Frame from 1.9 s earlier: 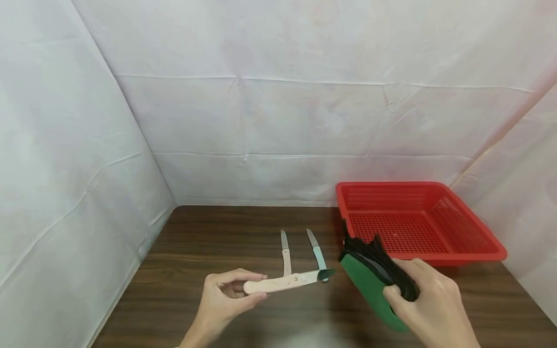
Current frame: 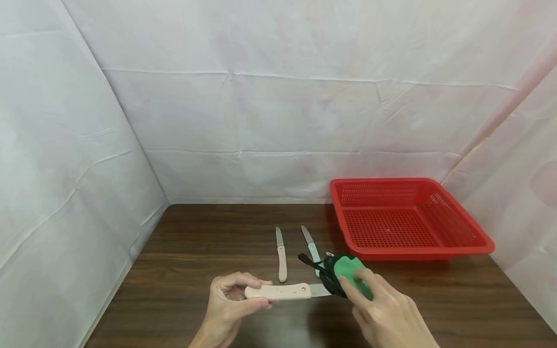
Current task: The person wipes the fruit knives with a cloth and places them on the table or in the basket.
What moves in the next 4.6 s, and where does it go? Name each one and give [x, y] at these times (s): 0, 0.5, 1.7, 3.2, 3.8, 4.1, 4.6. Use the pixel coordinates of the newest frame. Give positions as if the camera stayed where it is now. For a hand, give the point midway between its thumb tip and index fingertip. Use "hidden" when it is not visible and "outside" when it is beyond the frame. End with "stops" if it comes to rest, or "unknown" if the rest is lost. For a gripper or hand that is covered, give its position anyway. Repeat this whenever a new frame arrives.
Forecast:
pale pink fruit knife: [296, 291] [292, 289] [298, 291] [288, 293] [290, 293] [289, 295] [279, 294]
green cloth with black trim: [346, 276] [361, 267] [346, 279] [350, 271] [337, 280] [337, 284] [343, 285]
left hand: [261, 298] [258, 299] [263, 300] [252, 302] [254, 300] [251, 302] [241, 302]
right hand: [343, 294] [366, 285] [338, 305] [343, 299] [326, 310] [325, 314] [334, 314]

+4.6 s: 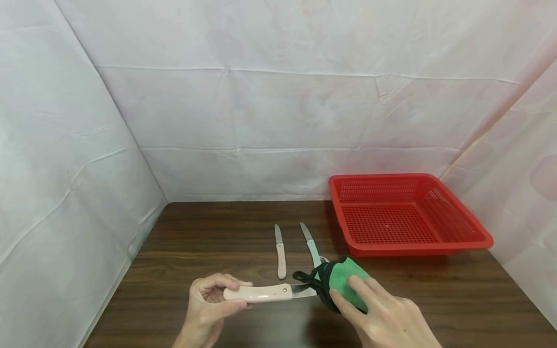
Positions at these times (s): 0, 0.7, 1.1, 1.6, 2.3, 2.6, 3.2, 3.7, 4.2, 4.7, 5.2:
pale pink fruit knife: [278, 292] [279, 290] [286, 290] [292, 290] [283, 293] [277, 289] [276, 284] [280, 291] [282, 286] [287, 289] [298, 288]
green cloth with black trim: [342, 283] [350, 275] [342, 273] [337, 278] [344, 282] [353, 282] [357, 280] [360, 281] [364, 279] [360, 275] [341, 277]
left hand: [239, 301] [242, 301] [250, 301] [256, 299] [247, 301] [240, 295] [239, 285] [243, 285] [248, 293] [255, 295] [264, 294]
right hand: [333, 312] [350, 302] [339, 302] [331, 309] [339, 309] [351, 309] [357, 304] [354, 301] [365, 295] [359, 292] [338, 297]

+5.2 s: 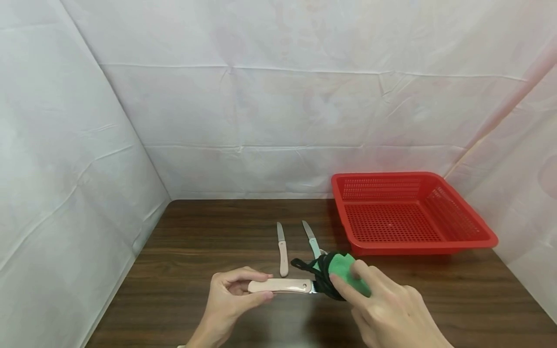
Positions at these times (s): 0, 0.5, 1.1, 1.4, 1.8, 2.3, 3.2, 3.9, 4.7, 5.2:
pale pink fruit knife: [299, 285] [299, 286] [294, 286] [291, 286] [286, 286] [287, 284] [298, 286] [294, 287] [283, 288] [279, 286]
green cloth with black trim: [342, 274] [337, 279] [342, 280] [348, 280] [354, 280] [357, 275] [337, 277] [337, 281] [348, 282] [351, 281]
left hand: [266, 291] [266, 293] [260, 295] [256, 295] [251, 294] [252, 293] [264, 292] [259, 293] [246, 295] [241, 294]
right hand: [339, 293] [337, 302] [343, 304] [346, 301] [350, 300] [349, 296] [335, 299] [336, 304] [348, 306] [351, 302]

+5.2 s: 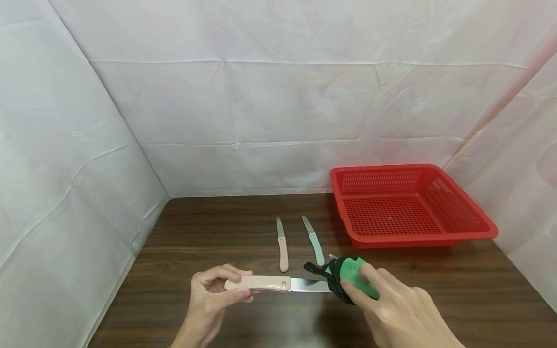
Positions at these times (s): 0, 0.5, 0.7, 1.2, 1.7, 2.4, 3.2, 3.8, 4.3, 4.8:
pale pink fruit knife: [278, 283] [282, 281] [285, 281] [291, 280] [292, 282] [282, 283] [273, 284] [277, 282] [287, 281] [292, 282]
green cloth with black trim: [352, 277] [351, 269] [347, 268] [334, 270] [332, 275] [337, 278] [344, 279] [349, 273] [336, 272] [331, 275]
left hand: [241, 292] [247, 291] [250, 291] [256, 290] [257, 290] [245, 293] [237, 294] [240, 293] [251, 290] [256, 289]
right hand: [351, 299] [347, 289] [343, 290] [332, 294] [331, 298] [338, 302] [343, 306] [341, 299] [335, 295] [329, 297]

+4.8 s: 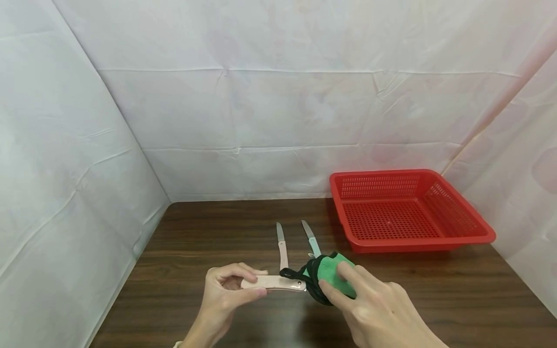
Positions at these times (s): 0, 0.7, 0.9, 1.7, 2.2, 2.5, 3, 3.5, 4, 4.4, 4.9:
pale pink fruit knife: [292, 284] [281, 283] [275, 280] [295, 247] [327, 233] [345, 229] [368, 222] [379, 223] [385, 225] [381, 229] [379, 230]
green cloth with black trim: [331, 276] [336, 278] [340, 276] [358, 287] [359, 295] [358, 298] [359, 299] [365, 300] stops
left hand: [258, 291] [244, 292] [239, 291] [263, 257] [300, 238] [321, 231] [349, 224] [368, 224] [380, 225] [375, 232] [370, 230]
right hand: [329, 297] [335, 300] [339, 299] [358, 308] [360, 318] [359, 322] [364, 320] [372, 319] [370, 315] [371, 318] [375, 319]

